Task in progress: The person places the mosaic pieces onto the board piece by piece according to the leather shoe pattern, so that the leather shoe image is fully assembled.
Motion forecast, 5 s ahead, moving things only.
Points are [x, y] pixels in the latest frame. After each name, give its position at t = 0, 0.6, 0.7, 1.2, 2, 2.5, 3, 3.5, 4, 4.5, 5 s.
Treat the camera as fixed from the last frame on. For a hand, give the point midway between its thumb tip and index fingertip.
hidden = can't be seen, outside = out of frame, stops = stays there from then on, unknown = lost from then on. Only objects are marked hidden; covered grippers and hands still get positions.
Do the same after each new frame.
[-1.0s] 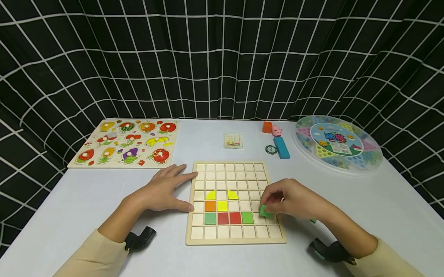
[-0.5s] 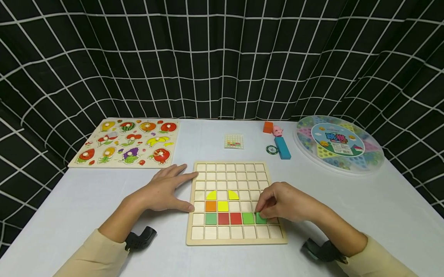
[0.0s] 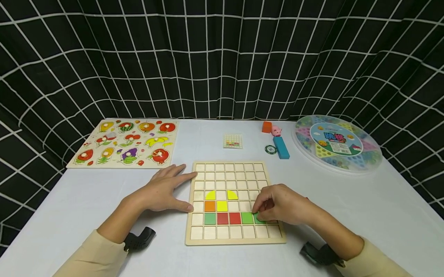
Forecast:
green square tile: hidden hidden hidden [312, 215] [309, 215] [282, 200] [239, 199] [233, 205] stops
right hand: [260, 217] [273, 213] [281, 212] [319, 216] [312, 217] [285, 202] [242, 198] [235, 204] [247, 199] [286, 195] [310, 203]

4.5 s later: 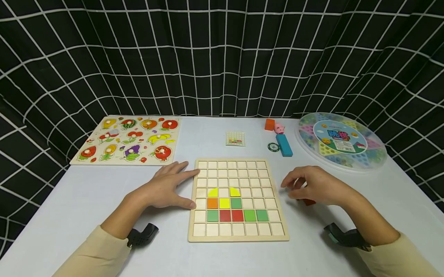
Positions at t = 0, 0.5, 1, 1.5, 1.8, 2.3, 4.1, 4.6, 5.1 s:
red square tile: [309, 202] [307, 200] [304, 198] [266, 189] [252, 198] [248, 202] stops
red quarter-circle tile: [297, 194] [297, 194] [297, 194] [297, 194] hidden hidden [294, 192] [277, 190] [263, 184]
right hand: [289, 193] [313, 201] [307, 199] [268, 188] [254, 196] [249, 200] [298, 195] [279, 189] [262, 181]

